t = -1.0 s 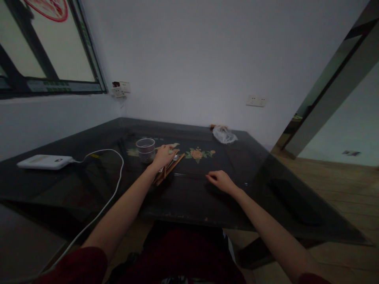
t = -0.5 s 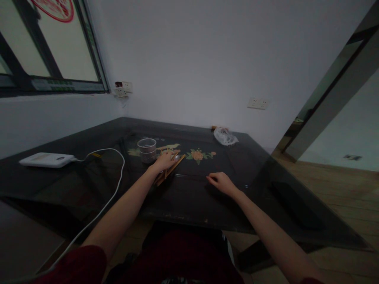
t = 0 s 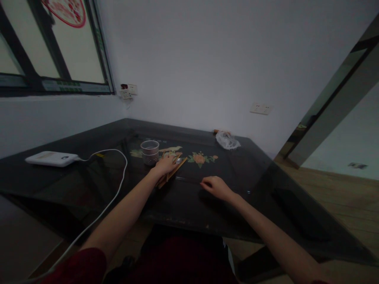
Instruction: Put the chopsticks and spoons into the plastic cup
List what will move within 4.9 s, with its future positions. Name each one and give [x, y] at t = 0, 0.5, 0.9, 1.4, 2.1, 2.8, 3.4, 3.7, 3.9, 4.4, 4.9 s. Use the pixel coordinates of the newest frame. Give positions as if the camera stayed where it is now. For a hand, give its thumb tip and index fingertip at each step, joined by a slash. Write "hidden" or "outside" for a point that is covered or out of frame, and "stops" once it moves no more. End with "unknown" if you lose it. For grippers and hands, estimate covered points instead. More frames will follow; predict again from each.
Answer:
bunch of chopsticks and spoons: [172, 170] [173, 169] [173, 169] [172, 170] [184, 170] [207, 177] [219, 180] stops
white ceramic spoon: hidden hidden hidden hidden hidden [205, 176] [217, 178] stops
left hand: [178, 164]/[175, 159] [177, 163]/[172, 159] [176, 162]/[172, 159] [176, 163]/[173, 163] [186, 167]/[187, 161] [207, 177]/[209, 170] [216, 181]/[218, 171] stops
right hand: [202, 184]/[203, 189] [178, 178]/[175, 171] [170, 180]/[169, 171] [171, 181]/[170, 172] [186, 181]/[184, 173] [213, 182]/[210, 178] [223, 180]/[221, 180] [224, 179]/[222, 179] [225, 177]/[224, 178] stops

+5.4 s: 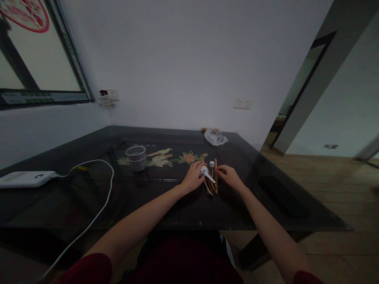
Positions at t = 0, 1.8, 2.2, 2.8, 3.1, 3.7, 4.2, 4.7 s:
clear plastic cup: [137, 159] [138, 158] [151, 161] [174, 162] [188, 163] [190, 165] stops
left hand: [204, 175]/[208, 165] [129, 156]/[134, 156] [144, 157]/[149, 156] [170, 169]/[171, 161] [184, 167]/[184, 160] [183, 169]/[186, 162] [183, 169]/[185, 164] [180, 166]/[182, 159]
right hand: [216, 171]/[215, 172] [140, 171]/[145, 155] [154, 173]/[157, 156] [179, 177]/[179, 161] [194, 174]/[192, 163] [200, 170]/[196, 164] [202, 169]/[196, 165] [207, 165]/[202, 163]

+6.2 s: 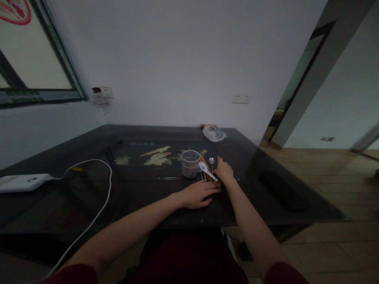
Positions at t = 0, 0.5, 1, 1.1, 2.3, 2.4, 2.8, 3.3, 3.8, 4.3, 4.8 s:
pair of light wooden chopsticks: [219, 170] [226, 173] [210, 164] [208, 164] [204, 160] [204, 160] [204, 160] [204, 163] [203, 163] [204, 163] [216, 143]
left hand: [211, 201]/[222, 193] [211, 198]/[222, 192] [207, 180]/[211, 177] [206, 178]/[210, 175] [207, 182]/[208, 182] [207, 182]/[208, 182] [206, 182]/[206, 182] [188, 161]/[190, 159] [192, 167]/[179, 148] [195, 175]/[186, 156] [195, 174]/[189, 159]
right hand: [216, 170]/[220, 162] [223, 169]/[224, 165] [210, 158]/[212, 155] [207, 158]/[208, 153] [202, 163]/[200, 163] [202, 164]/[200, 163] [201, 165]/[201, 164] [202, 163]/[202, 162] [203, 163]/[202, 161] [203, 162]/[202, 161] [215, 143]/[214, 143]

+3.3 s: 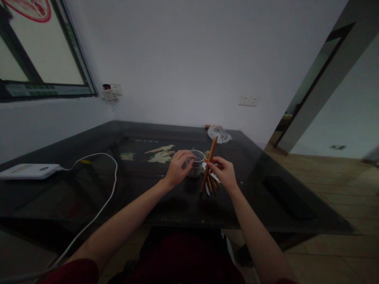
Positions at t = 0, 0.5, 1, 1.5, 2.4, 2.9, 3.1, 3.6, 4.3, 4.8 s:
pair of light wooden chopsticks: [209, 164] [209, 163] [209, 163] [223, 145] [197, 140] [196, 144] stops
left hand: [193, 161]/[195, 159] [196, 167]/[184, 147] [198, 175]/[190, 155] [199, 175]/[193, 158] stops
right hand: [207, 164]/[207, 163] [207, 163]/[207, 162] [208, 163]/[207, 161] [222, 145]/[220, 144] [194, 141]/[195, 143] [194, 146]/[196, 148] [194, 146]/[196, 148] [196, 145]/[198, 149] [200, 145]/[199, 147] [214, 158]/[212, 160]

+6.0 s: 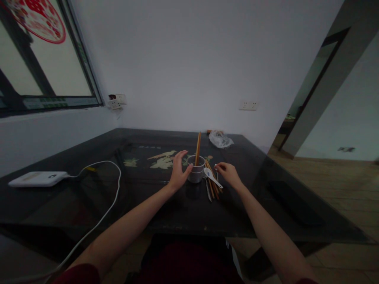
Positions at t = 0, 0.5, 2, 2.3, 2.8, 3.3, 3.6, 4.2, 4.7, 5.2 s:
pair of dark wooden chopsticks: hidden hidden hidden hidden hidden hidden [214, 192] [213, 184] [213, 183] [216, 171]
white ceramic spoon: [211, 176] [211, 176] [220, 171] [225, 171] [226, 173] [226, 174] [227, 173] [227, 173] [228, 176] [228, 176]
left hand: [191, 165]/[188, 153] [211, 190]/[215, 190] [217, 187]/[211, 187] [217, 187]/[210, 185] [219, 186]/[211, 185] [217, 189]/[211, 188] [216, 188]/[210, 188] [217, 186]/[210, 183] [216, 187]/[210, 184] [213, 184]/[209, 183]
right hand: [216, 167]/[215, 170] [215, 168]/[217, 174] [222, 173]/[222, 176] [228, 173]/[228, 174] [228, 175]/[228, 175] [227, 176]/[228, 176] [227, 176]/[228, 176] [227, 174]/[229, 175] [227, 171]/[228, 172] [220, 170]/[221, 172]

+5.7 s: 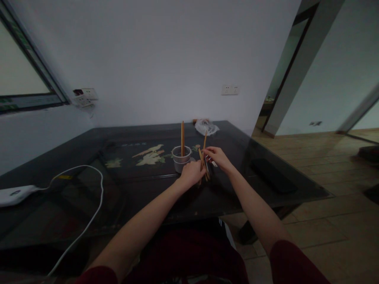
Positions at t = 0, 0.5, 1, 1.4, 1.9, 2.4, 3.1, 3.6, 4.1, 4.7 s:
pair of dark wooden chopsticks: [203, 155] [204, 146] [205, 143] [203, 145] [197, 149] [197, 150] [197, 150] [198, 150] [178, 135] [171, 129]
left hand: [204, 166]/[201, 166] [204, 163]/[202, 159] [202, 161]/[202, 160] [199, 159]/[199, 161] [199, 150]/[199, 147] [199, 150]/[198, 149] [199, 150]/[198, 148] [199, 151]/[199, 152] [181, 134]/[180, 133] [172, 123]/[171, 125]
right hand: [203, 150]/[202, 153] [202, 149]/[202, 148] [201, 150]/[201, 149] [200, 152]/[199, 150] [196, 157]/[196, 156] [196, 157]/[196, 158] [196, 157]/[195, 160] [196, 158]/[195, 161] [201, 149]/[198, 152] [183, 166]/[186, 148]

